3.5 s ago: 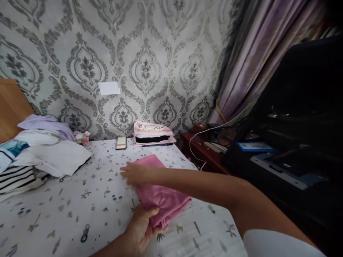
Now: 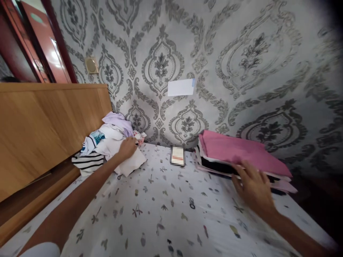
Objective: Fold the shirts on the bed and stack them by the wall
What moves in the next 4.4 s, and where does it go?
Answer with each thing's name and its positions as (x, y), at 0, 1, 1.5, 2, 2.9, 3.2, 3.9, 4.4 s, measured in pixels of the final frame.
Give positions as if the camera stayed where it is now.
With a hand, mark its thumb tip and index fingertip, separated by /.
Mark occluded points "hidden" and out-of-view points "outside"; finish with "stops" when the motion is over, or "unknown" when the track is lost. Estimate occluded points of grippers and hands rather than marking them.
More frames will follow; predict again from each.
lavender Adidas T-shirt: (118, 122) (139, 156) (155, 192) outside outside outside outside outside
left hand: (136, 145)/(136, 140) (157, 115)/(158, 121) (145, 81)/(146, 97) (129, 202)/(124, 197) (147, 192)/(144, 191) unknown
right hand: (232, 172)/(228, 165) (150, 210)/(167, 177) (201, 235)/(193, 218) (248, 200)/(240, 187) outside outside (270, 255)/(260, 248) (258, 219)/(251, 201)

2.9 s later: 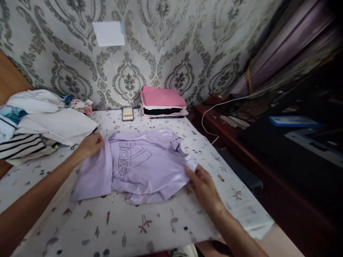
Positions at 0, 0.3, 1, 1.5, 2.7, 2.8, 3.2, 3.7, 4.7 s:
lavender Adidas T-shirt: (139, 164) (156, 163) (151, 164) (146, 159) (139, 182) (139, 182) (139, 178) (130, 161) (131, 170)
right hand: (183, 166)/(184, 168) (207, 160)/(208, 159) (174, 141)/(171, 142) (170, 128)/(168, 122) (200, 168)/(205, 173) (170, 134)/(170, 134) (153, 126)/(153, 123) (165, 101)/(164, 100) (182, 137)/(181, 132)

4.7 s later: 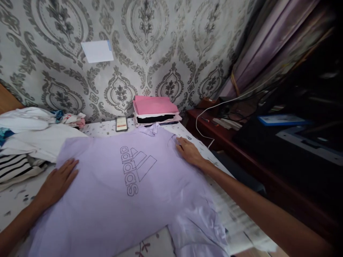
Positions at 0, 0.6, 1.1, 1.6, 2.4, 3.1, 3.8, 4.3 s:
lavender Adidas T-shirt: (126, 184) (128, 182) (135, 178) (134, 181) (133, 181) (131, 178) stops
left hand: (75, 171)/(79, 162) (173, 134)/(176, 132) (177, 132)/(180, 132) (175, 135)/(179, 135) (181, 156)/(184, 149) (146, 124)/(147, 124) (145, 111)/(146, 112) (135, 155)/(135, 144)
right hand: (177, 144)/(176, 139) (187, 155)/(188, 154) (199, 154)/(198, 156) (188, 149)/(185, 146) (189, 153)/(178, 150) (170, 143)/(171, 136) (160, 136)/(160, 131) (159, 136)/(160, 130)

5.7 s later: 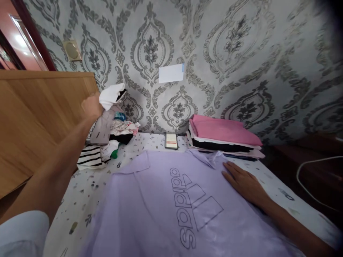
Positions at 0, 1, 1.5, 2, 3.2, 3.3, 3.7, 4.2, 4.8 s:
lavender Adidas T-shirt: (180, 208) (180, 208) (180, 208) (180, 208) (174, 220) (175, 219) (173, 219) (173, 213) (175, 211)
bunch of white clothes: (107, 104) (118, 131) stops
black-and-white striped shirt: (90, 157) (89, 157) (101, 133) (111, 114) (108, 115) stops
left hand: (102, 100)/(99, 98) (85, 168)/(95, 154) unknown
right hand: (223, 174)/(221, 165) (223, 173)/(219, 165) (224, 173)/(220, 165) (223, 173)/(220, 165) (214, 172)/(213, 167) (191, 170)/(187, 167) (138, 154)/(133, 154) (134, 147)/(130, 145) (174, 165)/(171, 159)

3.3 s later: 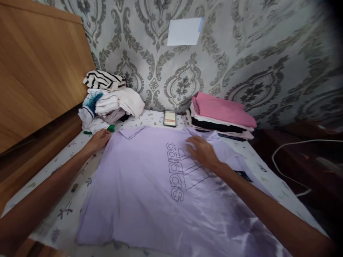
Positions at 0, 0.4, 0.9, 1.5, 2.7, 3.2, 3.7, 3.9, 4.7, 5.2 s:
lavender Adidas T-shirt: (169, 182) (166, 182) (166, 179) (167, 177) (167, 177) (159, 176) (168, 186) stops
left hand: (112, 135)/(111, 136) (107, 167)/(109, 158) (112, 152)/(118, 147) (132, 138)/(132, 129) (99, 189)/(99, 183) unknown
right hand: (187, 144)/(184, 142) (136, 129)/(131, 128) (132, 122)/(128, 120) (171, 140)/(169, 135) (257, 250)/(255, 220) outside (263, 243)/(250, 222) (200, 177)/(192, 165) outside/(157, 239) outside

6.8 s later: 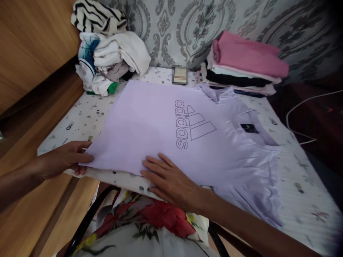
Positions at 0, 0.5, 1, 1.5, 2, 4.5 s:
lavender Adidas T-shirt: (177, 132) (174, 134) (174, 134) (175, 131) (187, 132) (174, 119)
left hand: (98, 159)/(95, 157) (129, 146)/(129, 135) unknown
right hand: (152, 187)/(142, 174) (197, 184)/(185, 173) (275, 223)/(291, 211) (276, 243)/(261, 229) outside (297, 149)/(281, 155)

